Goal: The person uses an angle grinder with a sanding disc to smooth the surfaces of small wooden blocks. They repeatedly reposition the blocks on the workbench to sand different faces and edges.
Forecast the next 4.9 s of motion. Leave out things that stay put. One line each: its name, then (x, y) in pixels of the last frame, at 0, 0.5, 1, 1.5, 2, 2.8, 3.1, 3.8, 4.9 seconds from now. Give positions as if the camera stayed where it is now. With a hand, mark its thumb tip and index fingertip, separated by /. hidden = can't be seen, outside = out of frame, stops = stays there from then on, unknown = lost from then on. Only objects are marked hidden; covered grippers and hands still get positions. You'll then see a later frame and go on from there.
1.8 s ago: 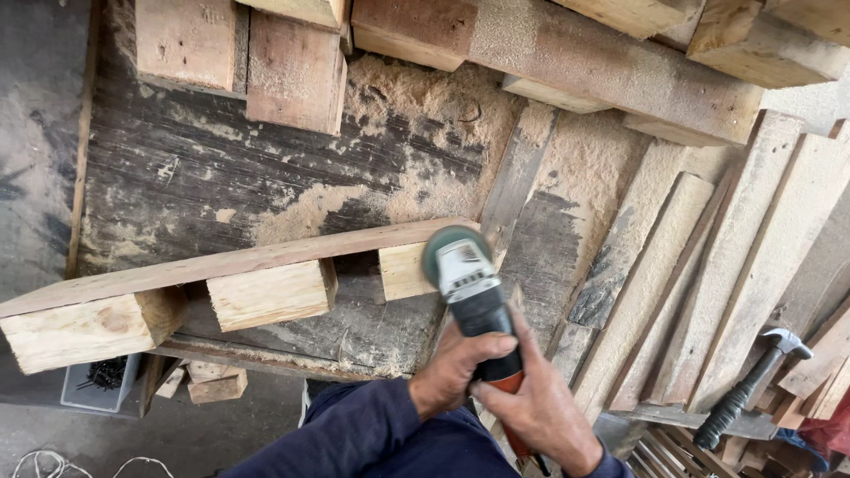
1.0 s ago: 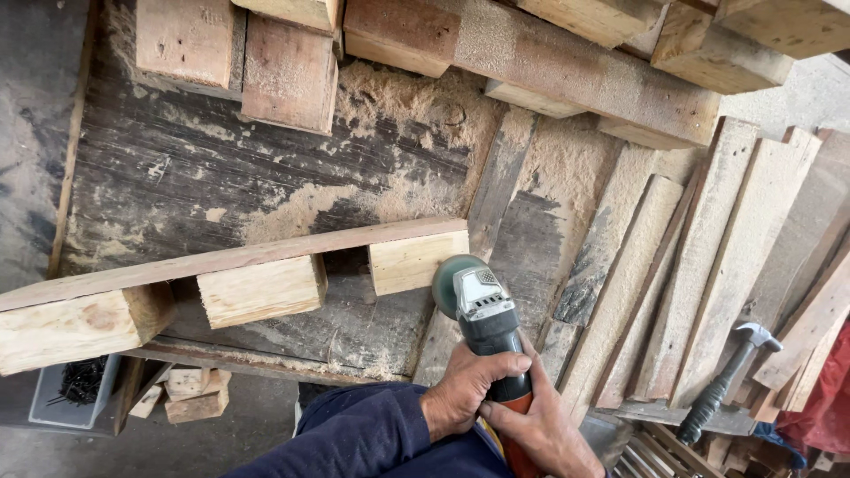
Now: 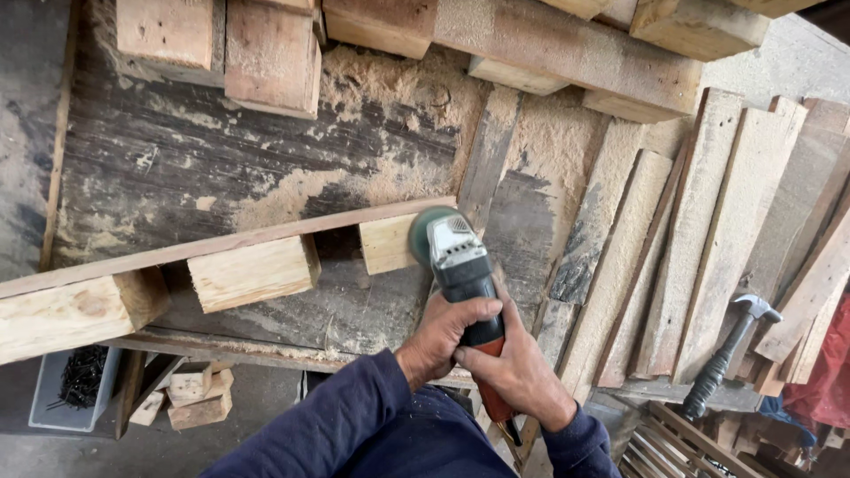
angle grinder with sanding disc: (470, 292) (467, 309) (439, 309) (425, 338) (468, 329) (516, 326) (426, 323) (468, 314) (430, 308)
left hand: (492, 313)/(494, 301) (493, 330)/(491, 315) (464, 335)/(466, 320) (450, 359)/(449, 336) (493, 349)/(491, 331) (538, 348)/(537, 328) (449, 343)/(450, 327) (487, 333)/(492, 315) (451, 325)/(455, 307)
right hand: (464, 358)/(494, 295) (462, 377)/(493, 304) (440, 381)/(473, 293) (431, 400)/(451, 314) (467, 385)/(489, 310) (497, 382)/(538, 305) (424, 386)/(457, 301) (459, 373)/(498, 295) (426, 370)/(458, 281)

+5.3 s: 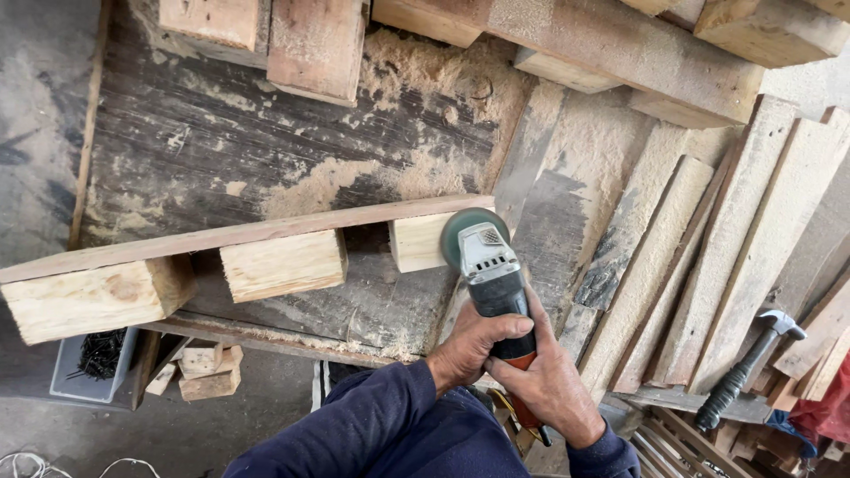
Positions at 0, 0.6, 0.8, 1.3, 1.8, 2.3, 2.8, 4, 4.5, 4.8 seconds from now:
angle grinder with sanding disc: (501, 300) (459, 295) (461, 296) (505, 291) (567, 301) (491, 297) (391, 329) (494, 306) (556, 322) (539, 321)
left hand: (524, 322)/(525, 300) (485, 317)/(487, 301) (486, 315)/(489, 299) (533, 310)/(530, 294) (594, 320)/(590, 303) (518, 313)/(512, 299) (417, 354)/(418, 336) (521, 327)/(518, 307) (579, 346)/(577, 328) (566, 354)/(557, 320)
right hand: (489, 361)/(531, 281) (459, 362)/(490, 273) (459, 363)/(492, 272) (495, 351)/(535, 271) (544, 357)/(587, 295) (471, 354)/(511, 290) (373, 401)/(417, 321) (485, 368)/(520, 290) (525, 365)/(563, 316) (511, 354)/(523, 321)

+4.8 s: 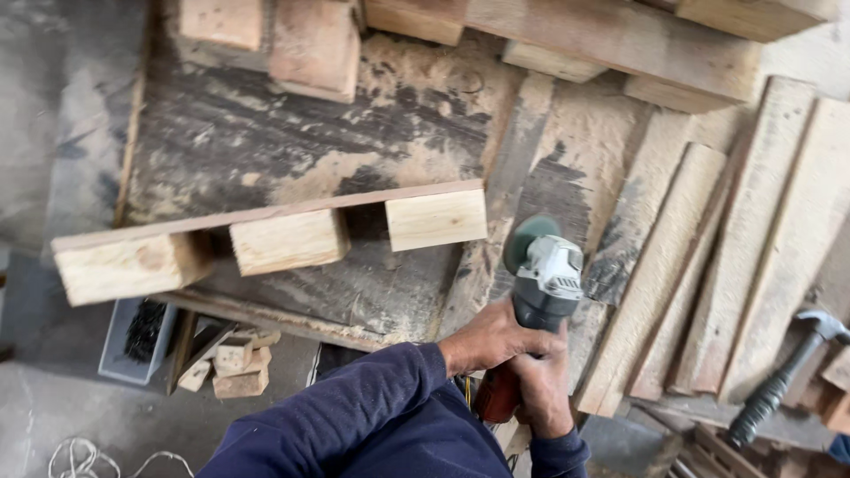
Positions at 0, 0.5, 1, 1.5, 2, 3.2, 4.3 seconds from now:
angle grinder with sanding disc: (535, 313) (523, 302) (492, 316) (471, 291) (418, 232) (400, 249) (421, 300)
wooden slat with three attached blocks: (284, 232) (279, 234) (254, 161) (234, 165) (243, 172) (247, 251) (277, 230)
left hand: (558, 342)/(555, 313) (375, 263)/(340, 216) (334, 214)/(272, 112) (233, 195)/(226, 183) (382, 349)/(370, 280) (287, 289)/(251, 215) (299, 268)/(280, 185)
right hand: (507, 346)/(522, 315) (501, 326)/(501, 300) (462, 342)/(453, 318) (443, 318)/(440, 293) (399, 256)/(390, 244) (373, 272)/(395, 245) (393, 327)/(404, 297)

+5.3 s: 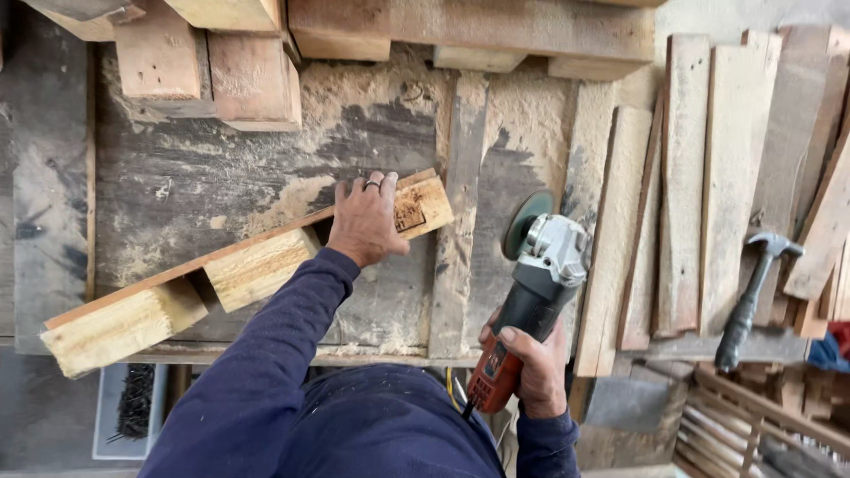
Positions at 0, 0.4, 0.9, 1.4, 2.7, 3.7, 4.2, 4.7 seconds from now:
angle grinder with sanding disc: (529, 308) (478, 265) (380, 249) (242, 367) (162, 409) (144, 391) (151, 407) (149, 385)
left hand: (406, 238)/(391, 166) (466, 383)/(459, 317) (388, 360)/(383, 324) (228, 400)/(266, 357) (172, 412)/(191, 394) (152, 402)/(173, 385) stops
right hand: (505, 329)/(503, 309) (469, 286)/(466, 263) (367, 273)/(373, 248) (224, 413)/(261, 349) outside/(203, 386) outside/(190, 367) outside/(193, 370) outside/(205, 373)

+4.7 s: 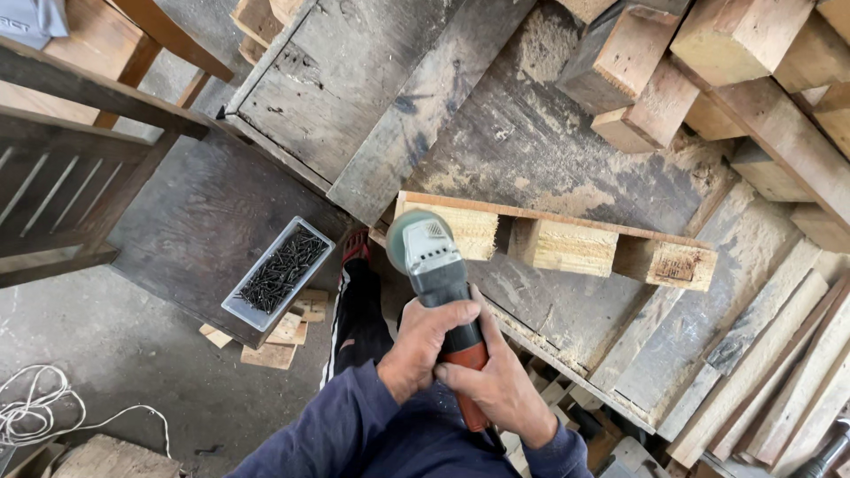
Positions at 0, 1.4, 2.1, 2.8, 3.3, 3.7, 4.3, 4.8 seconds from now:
angle grinder with sanding disc: (444, 293) (478, 325) (450, 325) (498, 327) (510, 316) (514, 332) (504, 332) (498, 318)
left hand: (471, 316)/(471, 308) (509, 343)/(503, 330) (479, 339)/(476, 324) (529, 348)/(523, 336) (542, 339)/(535, 329) (543, 349)/(536, 338) (536, 347)/(529, 335) (527, 340)/(525, 326)
right hand: (445, 381)/(472, 306) (477, 393)/(502, 319) (451, 389)/(472, 321) (487, 392)/(513, 336) (492, 383)/(526, 319) (499, 398)/(519, 345) (496, 399)/(517, 334) (484, 390)/(510, 328)

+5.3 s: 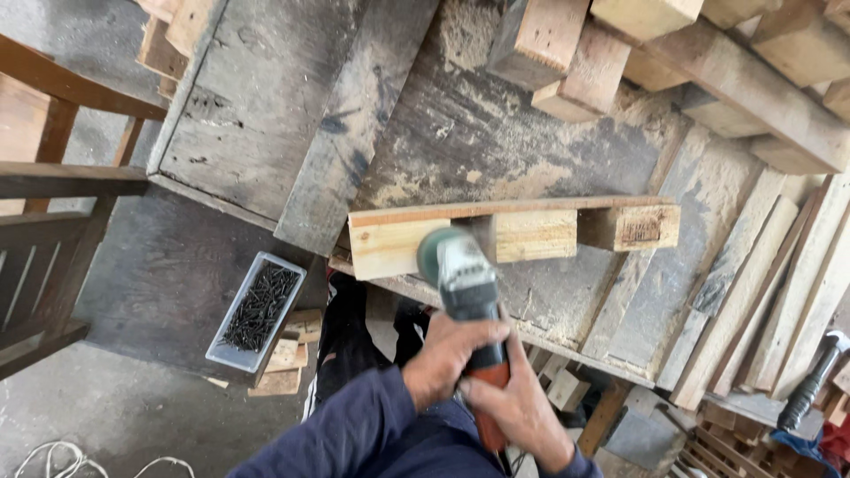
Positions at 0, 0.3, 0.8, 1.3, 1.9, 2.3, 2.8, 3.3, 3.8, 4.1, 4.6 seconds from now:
angle grinder with sanding disc: (473, 311) (473, 304) (430, 320) (464, 315) (438, 301) (444, 295) (487, 296) (424, 295) (486, 290) (486, 298) (415, 314)
left hand: (500, 332)/(497, 319) (499, 325)/(496, 316) (459, 334)/(460, 322) (492, 333)/(491, 319) (461, 315)/(462, 303) (468, 305)/(470, 293) (511, 311)/(511, 301) (447, 303)/(452, 293) (513, 307)/(511, 297) (517, 315)/(511, 305) (444, 325)/(439, 312)
right hand: (464, 383)/(482, 329) (465, 381)/(484, 328) (442, 393)/(463, 301) (471, 387)/(496, 300) (446, 378)/(469, 285) (452, 371)/(471, 278) (481, 365)/(513, 286) (434, 369)/(454, 277) (483, 361)/(513, 286) (476, 365)/(497, 311) (411, 386)/(429, 311)

